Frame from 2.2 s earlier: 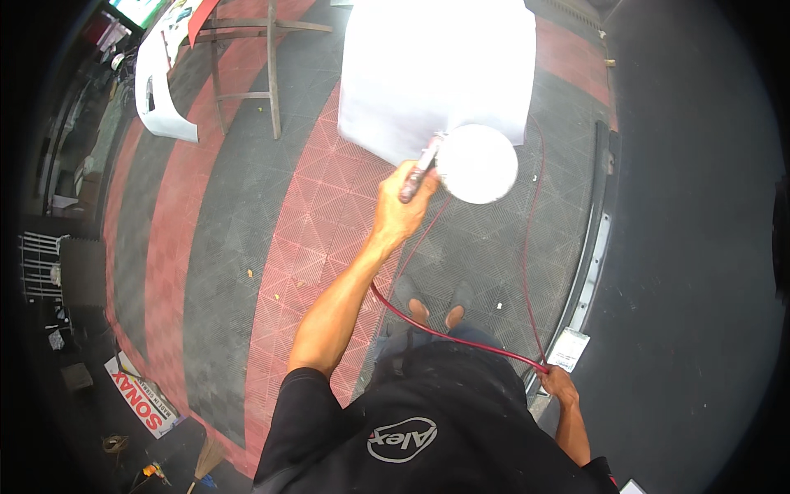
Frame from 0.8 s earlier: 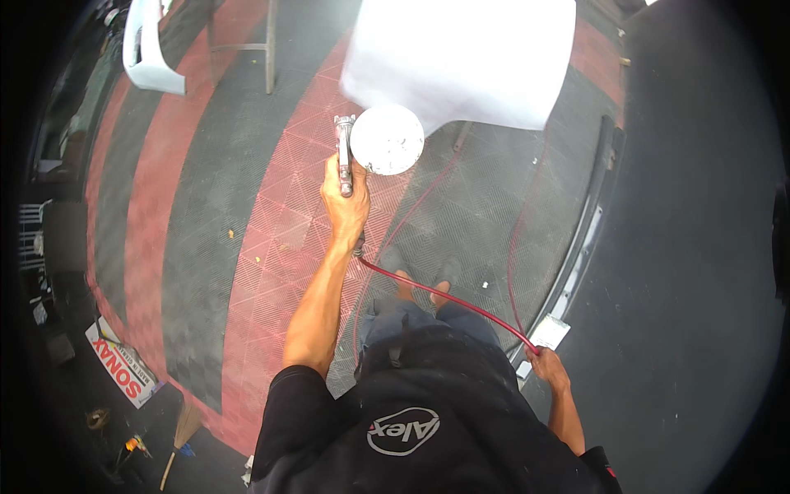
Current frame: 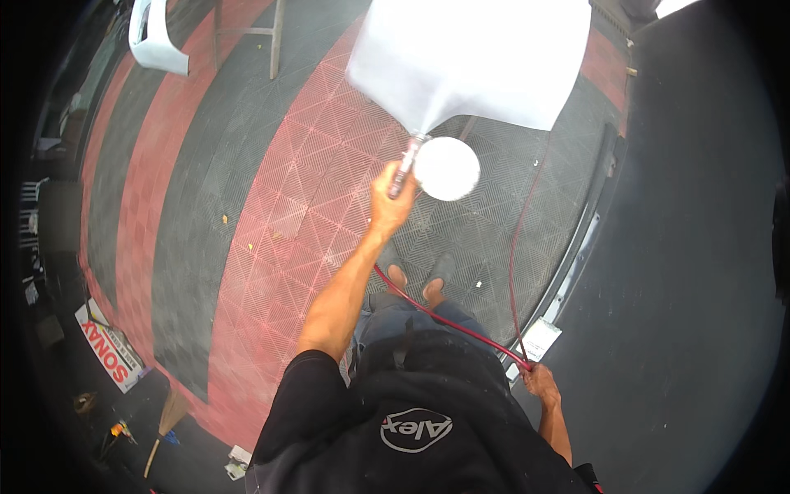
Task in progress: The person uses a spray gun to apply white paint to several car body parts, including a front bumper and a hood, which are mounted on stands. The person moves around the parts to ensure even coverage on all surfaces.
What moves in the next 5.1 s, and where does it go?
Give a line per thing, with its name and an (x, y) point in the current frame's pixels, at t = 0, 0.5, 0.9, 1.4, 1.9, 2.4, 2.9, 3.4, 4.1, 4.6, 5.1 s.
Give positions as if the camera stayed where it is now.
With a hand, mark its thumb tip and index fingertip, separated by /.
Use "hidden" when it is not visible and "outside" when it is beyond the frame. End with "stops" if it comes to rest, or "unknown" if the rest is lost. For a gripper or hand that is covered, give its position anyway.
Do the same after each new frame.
metal paint spray gun with cup: (418, 167) (389, 162) (419, 171) (363, 156) (366, 167) (365, 166) (343, 147) (261, 81) (430, 180) (486, 174) (349, 205)
red air hose: (447, 322) (437, 314) (448, 329) (435, 305) (428, 311) (414, 284) (406, 298) (409, 326) (417, 295) (409, 286) (458, 296)
left hand: (416, 171)/(411, 169) (385, 166)/(380, 166) (413, 176)/(408, 176) (360, 163)/(356, 162) (360, 171)/(359, 170) (358, 167)/(355, 169) (339, 154)/(341, 160) (261, 70)/(278, 91) (421, 194)/(416, 176) (466, 180)/(467, 162) (358, 218)/(327, 172)
right hand: (521, 366)/(525, 374) (509, 352)/(518, 362) (517, 369)/(520, 374) (504, 350)/(513, 362) (494, 346)/(504, 354) (461, 310)/(476, 323) (471, 315)/(483, 320) (513, 342)/(516, 348) (489, 319)/(499, 326) (502, 322)/(512, 330) (503, 351)/(509, 351)

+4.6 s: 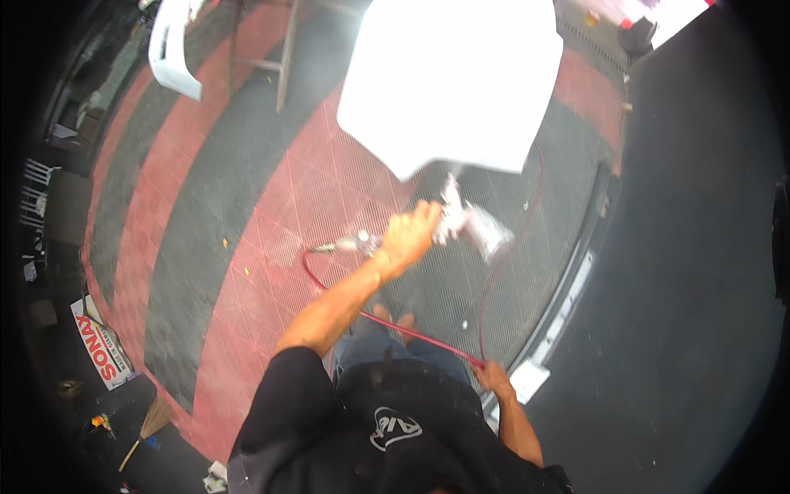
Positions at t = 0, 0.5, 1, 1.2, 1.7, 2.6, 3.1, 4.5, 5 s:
metal paint spray gun with cup: (448, 224) (320, 236) (170, 169) (148, 110) outside outside outside outside outside
red air hose: (385, 324) (434, 340) (311, 257) (278, 223) (279, 141) (334, 18) outside outside outside
left hand: (431, 229)/(431, 213) (324, 246)/(308, 210) (173, 174)/(175, 184) (149, 112)/(157, 113) outside outside outside outside outside
right hand: (470, 364)/(481, 373) (473, 394)/(480, 396) (347, 352)/(354, 360) (304, 307)/(310, 317) (287, 219)/(289, 231) (330, 27)/(329, 35) (323, 21)/(317, 27) outside outside

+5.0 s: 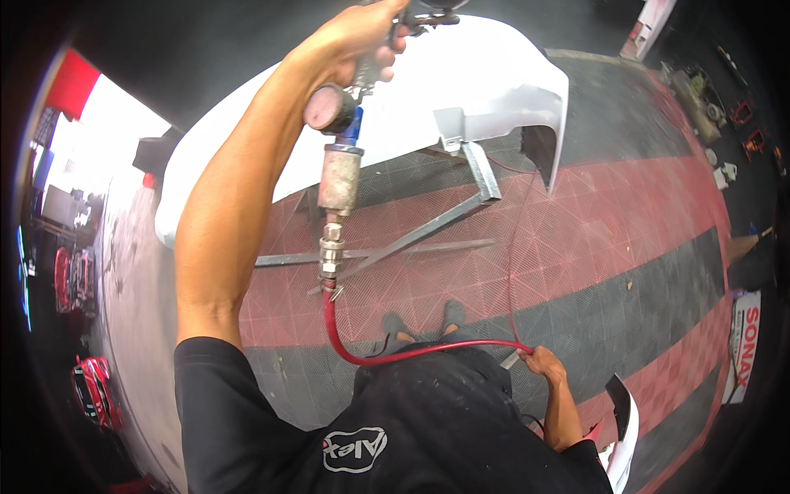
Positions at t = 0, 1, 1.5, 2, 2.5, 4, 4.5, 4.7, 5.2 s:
metal paint spray gun with cup: (379, 43) (260, 62) (297, 76) (497, 35) (444, 61) (264, 216) (441, 202) (468, 219) (493, 193)
red air hose: (413, 353) (408, 341) (429, 362) (422, 336) (417, 345) (446, 329) (471, 332) (484, 335) (475, 327)
left hand: outside/(403, 31) (267, 35)/(269, 74) (303, 46)/(311, 95) (519, 17)/(495, 57) (460, 41)/(442, 91) (273, 223)/(283, 244) (431, 216)/(411, 213) (452, 230)/(424, 211) (482, 208)/(458, 202)
right hand: (519, 353)/(530, 362) (539, 359)/(541, 366) (552, 332)/(563, 340) (518, 341)/(527, 352) (518, 345)/(528, 356) (541, 323)/(554, 325) (551, 337)/(566, 346) (548, 340)/(564, 351) (531, 334)/(545, 347)

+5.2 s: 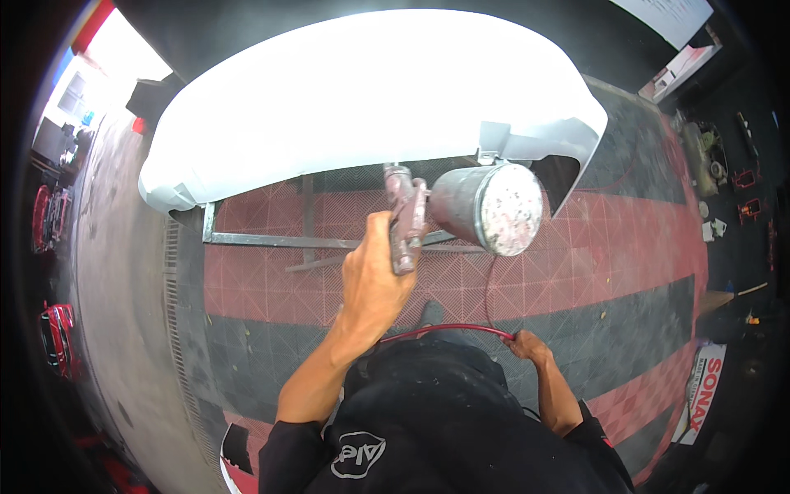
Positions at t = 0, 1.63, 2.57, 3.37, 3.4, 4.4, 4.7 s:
metal paint spray gun with cup: (434, 214) (581, 194) (581, 181) (668, 188) (669, 202) (656, 372) (661, 377)
red air hose: (444, 327) (428, 336) (407, 326) (543, 266) (544, 270) (557, 369) (583, 358)
left hand: (420, 231)/(397, 223) (562, 208)/(551, 185) (577, 192)/(558, 172) (668, 199)/(655, 199) (668, 211)/(656, 212) (615, 316)/(609, 318) (614, 320)/(609, 327)
right hand: (500, 337)/(516, 349) (462, 352)/(472, 361) (447, 354)/(453, 360) (576, 228)/(605, 250) (584, 228)/(620, 255) (667, 346)/(648, 349) (676, 350)/(654, 352)

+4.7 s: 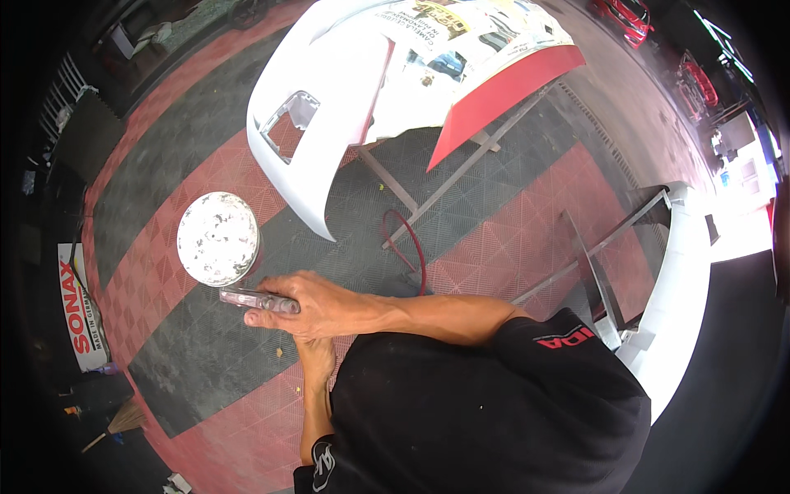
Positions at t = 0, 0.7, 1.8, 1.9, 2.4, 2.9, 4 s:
metal paint spray gun with cup: (236, 274) (444, 142) (548, 104) (553, 91) (589, 64) (601, 69) (583, 81)
red air hose: (417, 247) (406, 253) (565, 215) (559, 218) (582, 232) (580, 224) (581, 225)
left hand: (325, 317)/(323, 305) (343, 281)/(346, 271) (317, 327)/(319, 329) (302, 322)/(304, 325) (344, 367)/(341, 370) (364, 332)/(362, 338) (352, 372)/(355, 375)
right hand: (251, 324)/(263, 305) (401, 181)/(406, 167) (538, 107)/(540, 147) (545, 92)/(546, 130) (579, 58)/(578, 88) (597, 59)/(592, 81) (574, 90)/(576, 114)

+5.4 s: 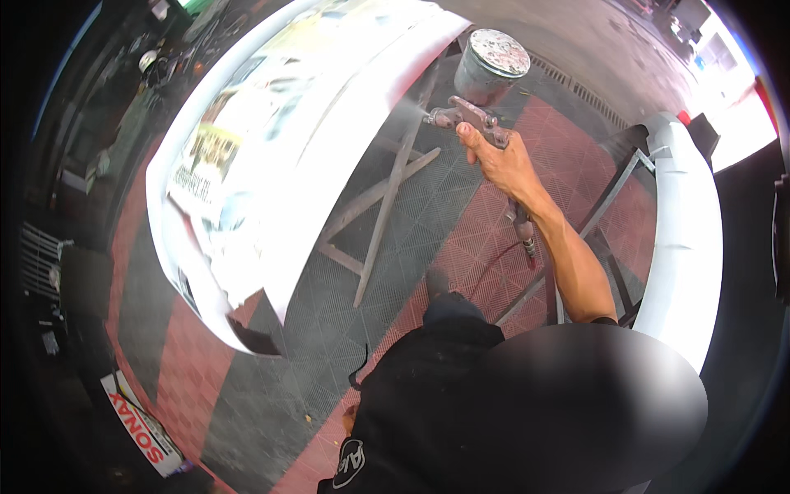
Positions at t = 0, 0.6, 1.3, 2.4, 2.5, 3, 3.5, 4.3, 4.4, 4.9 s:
metal paint spray gun with cup: (479, 109) (510, 51) (521, 35) (498, 143) (508, 103) (555, 80) (445, 129) (389, 258) (386, 273) (316, 347)
red air hose: (497, 257) (516, 226) (540, 229) (503, 249) (511, 244) (546, 274) (483, 313) (464, 334) (458, 338) (395, 343)
left hand: (360, 404)/(364, 407) (371, 374)/(375, 379) (379, 385)/(383, 388) (398, 409)/(403, 410) (399, 411)/(402, 412) (440, 413)/(441, 412) (441, 426)/(442, 425) (465, 426)/(470, 421) (445, 425)/(450, 422) (351, 400)/(318, 379)
right hand: (460, 127)/(458, 141) (493, 52)/(496, 76) (509, 29)/(513, 52) (490, 175)/(485, 182) (500, 127)/(508, 149) (553, 90)/(551, 110) (429, 162)/(435, 162) (392, 296)/(399, 273) (390, 309)/(395, 290) (317, 373)/(313, 355)

